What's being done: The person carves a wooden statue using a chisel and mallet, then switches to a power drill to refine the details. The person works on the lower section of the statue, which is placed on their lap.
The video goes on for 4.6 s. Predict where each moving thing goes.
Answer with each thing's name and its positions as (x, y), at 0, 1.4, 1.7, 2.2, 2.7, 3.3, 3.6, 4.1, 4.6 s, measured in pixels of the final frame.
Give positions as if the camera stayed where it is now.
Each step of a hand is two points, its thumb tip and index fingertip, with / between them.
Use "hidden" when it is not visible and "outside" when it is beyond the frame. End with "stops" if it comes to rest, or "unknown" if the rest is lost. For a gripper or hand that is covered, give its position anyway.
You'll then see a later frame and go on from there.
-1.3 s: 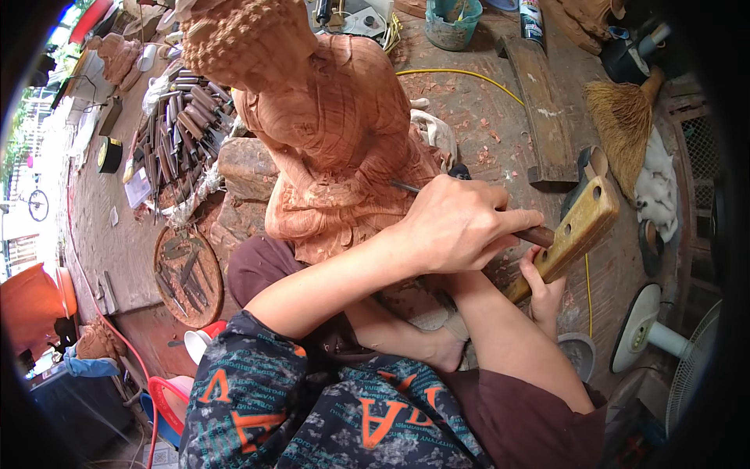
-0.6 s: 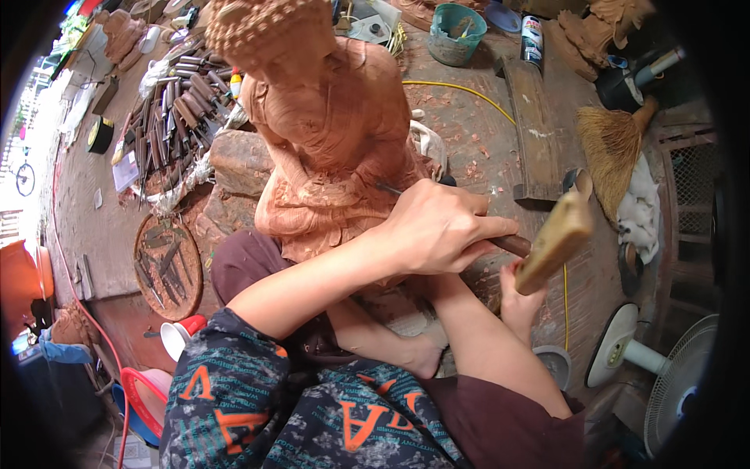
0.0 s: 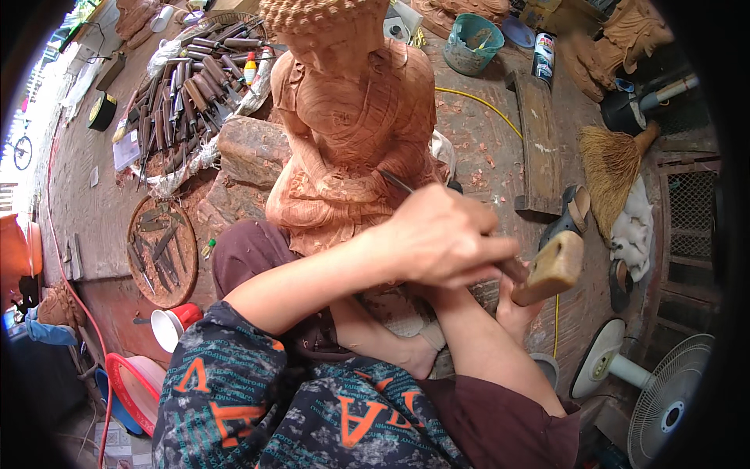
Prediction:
flat wooden mallet with holes: (546, 273) (561, 282) (580, 293) (572, 291) (574, 299) (598, 308) (606, 317) (570, 284) (554, 307)
narrow chisel with reddish-brown handle: (504, 263) (509, 252) (510, 271) (511, 265) (512, 261) (505, 255) (526, 289) (490, 294) (465, 309)
left hand: (494, 272)/(516, 248) (502, 264)/(515, 237) (503, 289)/(519, 260) (506, 283)/(520, 253) (509, 286)/(523, 251) (510, 294)/(521, 250) (521, 315)/(520, 274) (488, 315)/(476, 286) (455, 324)/(453, 300)
right hand: (503, 278)/(523, 264) (515, 267)/(535, 258) (541, 275)/(553, 270) (520, 281)/(538, 272) (535, 275)/(547, 272) (549, 278)/(564, 276) (546, 294)/(566, 284) (505, 282)/(526, 270) (503, 283)/(519, 269)

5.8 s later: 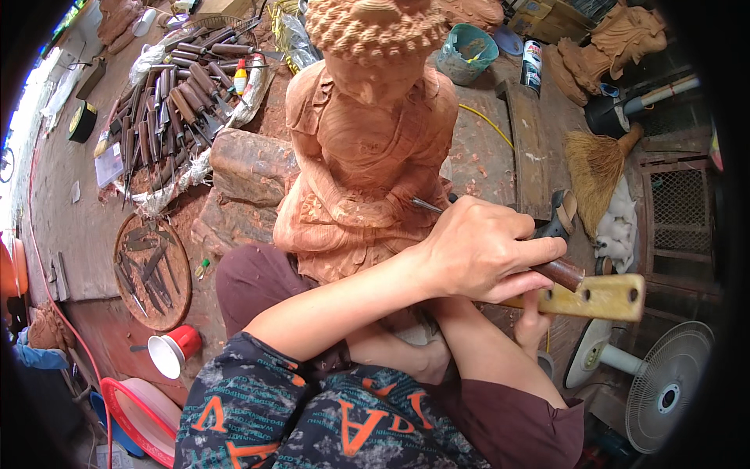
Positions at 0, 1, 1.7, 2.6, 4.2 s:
flat wooden mallet with holes: (580, 298) (599, 298) (600, 290) (633, 295) (674, 265)
narrow chisel with reddish-brown handle: (541, 264) (545, 250) (547, 248) (550, 243) (551, 219)
left hand: (541, 283)/(556, 248) (545, 272)/(554, 238) (546, 273)/(557, 232) (552, 272)/(558, 224) (562, 255)/(561, 202)
right hand: (532, 282)/(543, 274) (555, 282)/(569, 270) (552, 280)/(564, 273) (591, 277)/(600, 273) (620, 249)/(630, 242)

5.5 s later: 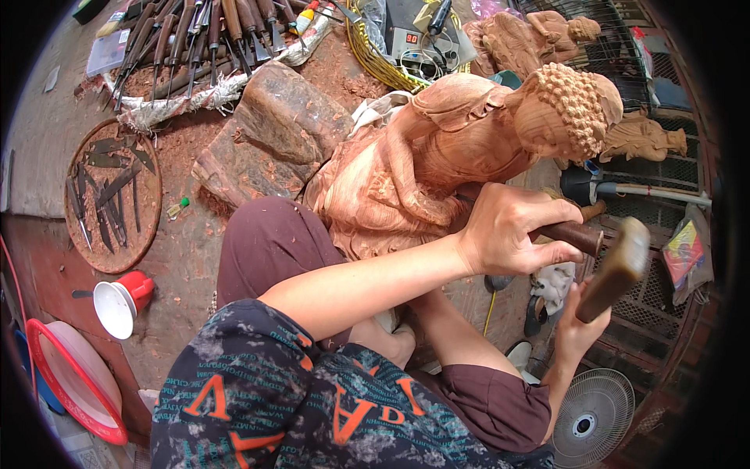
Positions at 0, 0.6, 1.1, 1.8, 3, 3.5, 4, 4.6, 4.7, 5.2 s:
flat wooden mallet with holes: (609, 279) (613, 296) (551, 326) (532, 307) (456, 273) (472, 278) (480, 275) (468, 271) stops
narrow chisel with reddish-brown handle: (557, 230) (573, 280) (528, 304) (522, 278) (223, 89) (196, 45) hidden hidden hidden hidden
left hand: (570, 262)/(573, 221) (565, 291)/(575, 255) (519, 313)/(540, 297) (516, 293)/(530, 273) (211, 113)/(227, 63) (210, 58)/(213, 28) (181, 43)/(182, 38) (168, 74)/(165, 71) (170, 77)/(162, 76) (160, 68)/(162, 56)
right hand: (576, 289)/(587, 281) (559, 298)/(577, 285) (510, 312)/(527, 305) (494, 307)/(505, 300) (444, 310)/(452, 287) (450, 312)/(453, 293) (383, 261)/(388, 238) (378, 254)/(379, 228) stops

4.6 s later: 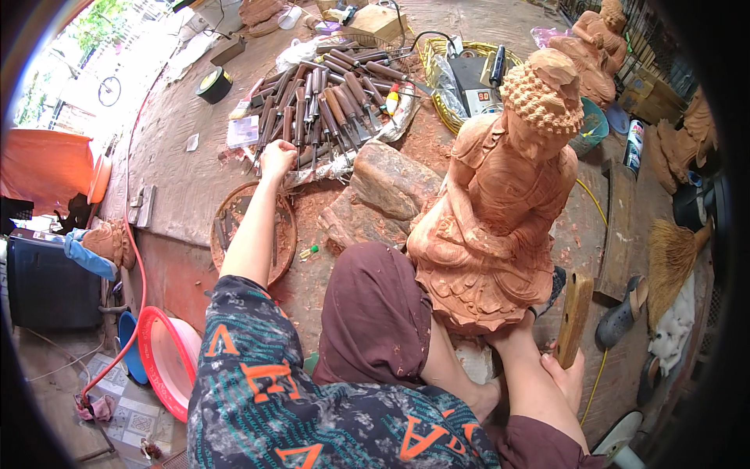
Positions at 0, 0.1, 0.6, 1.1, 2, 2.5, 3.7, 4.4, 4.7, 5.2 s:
flat wooden mallet with holes: (572, 322) (571, 323) (573, 322) (576, 320) (565, 318) (591, 320) (605, 313) (611, 330) (612, 329) (614, 336)
chisel with dark brown handle: hidden hidden hidden (257, 160) (235, 157) (273, 136) (602, 250) (594, 273) (592, 287) (587, 297)
left hand: (296, 152)/(293, 150) (298, 154)/(291, 153) (288, 147)/(287, 138) (289, 164)/(288, 155) (246, 161)/(247, 154) (251, 113)/(286, 81) (617, 265)/(615, 250) (606, 294)/(609, 278) (601, 308)/(605, 293) (592, 321)/(595, 303)
right hand: (483, 307)/(488, 283) (483, 307)/(488, 281) (481, 310)/(488, 285) (478, 310)/(489, 281) (537, 357)/(551, 341) (550, 353)/(569, 338) (578, 326)/(589, 319) (576, 334)/(596, 320) (578, 337)/(608, 320) (579, 339)/(603, 326)

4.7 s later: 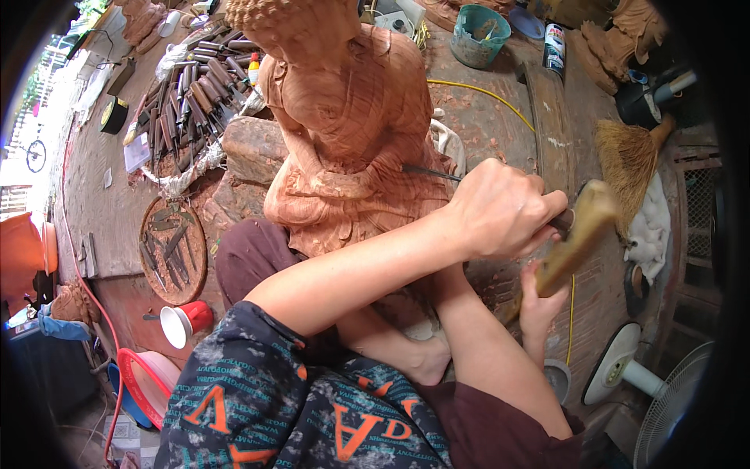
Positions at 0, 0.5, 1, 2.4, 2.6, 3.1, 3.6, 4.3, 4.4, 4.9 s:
flat wooden mallet with holes: (570, 249) (575, 256) (587, 285) (590, 291) (597, 299) (612, 304) (631, 304) (664, 338) (644, 298) (675, 324)
chisel with dark brown handle: (521, 205) (519, 219) (519, 232) (521, 236) (521, 234) (523, 233) (526, 248) (532, 237) stops
left hand: (542, 229)/(541, 209) (533, 246)/(531, 224) (530, 264)/(526, 238) (538, 278)/(548, 250) (538, 276)/(547, 250) (534, 278)/(541, 251) (545, 300)/(571, 259) (541, 284)/(562, 216) (537, 284)/(553, 218) (541, 296)/(556, 225)
right hand: (528, 265)/(561, 239) (530, 267)/(558, 247) (541, 270)/(572, 256) (540, 279)/(579, 261) (553, 283)/(585, 269) (565, 279)/(602, 268) (571, 304)/(616, 269) (610, 299)/(649, 281) (602, 298)/(645, 283) (613, 296)/(668, 263)

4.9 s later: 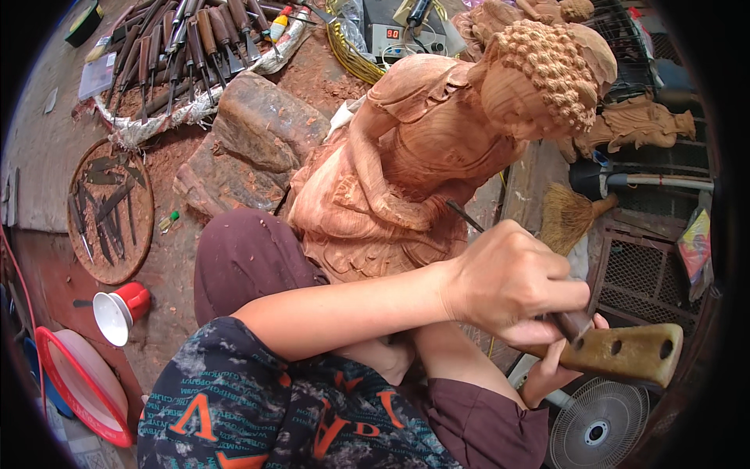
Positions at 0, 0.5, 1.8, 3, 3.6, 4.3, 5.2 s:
flat wooden mallet with holes: (604, 352) (600, 334) (513, 280) (519, 290) (535, 345) (488, 375) (521, 386)
chisel with dark brown handle: (548, 298) (547, 279) (132, 81) hidden hidden hidden hidden
long thin gouge with dark handle: hidden hidden hidden (258, 64) (477, 297) (463, 300) (481, 298)
left hand: (545, 330)/(569, 295) (550, 298)/(562, 274) (150, 59)/(148, 39) (278, 65)/(302, 2) (493, 331)/(500, 323) (481, 330)/(490, 327) (501, 324)/(510, 318)
right hand: (562, 330)/(601, 316) (555, 326)/(587, 319) (473, 308)/(484, 279) (480, 320)/(498, 295) (497, 322)/(527, 307) (515, 320)/(536, 328) (532, 321)/(548, 327)

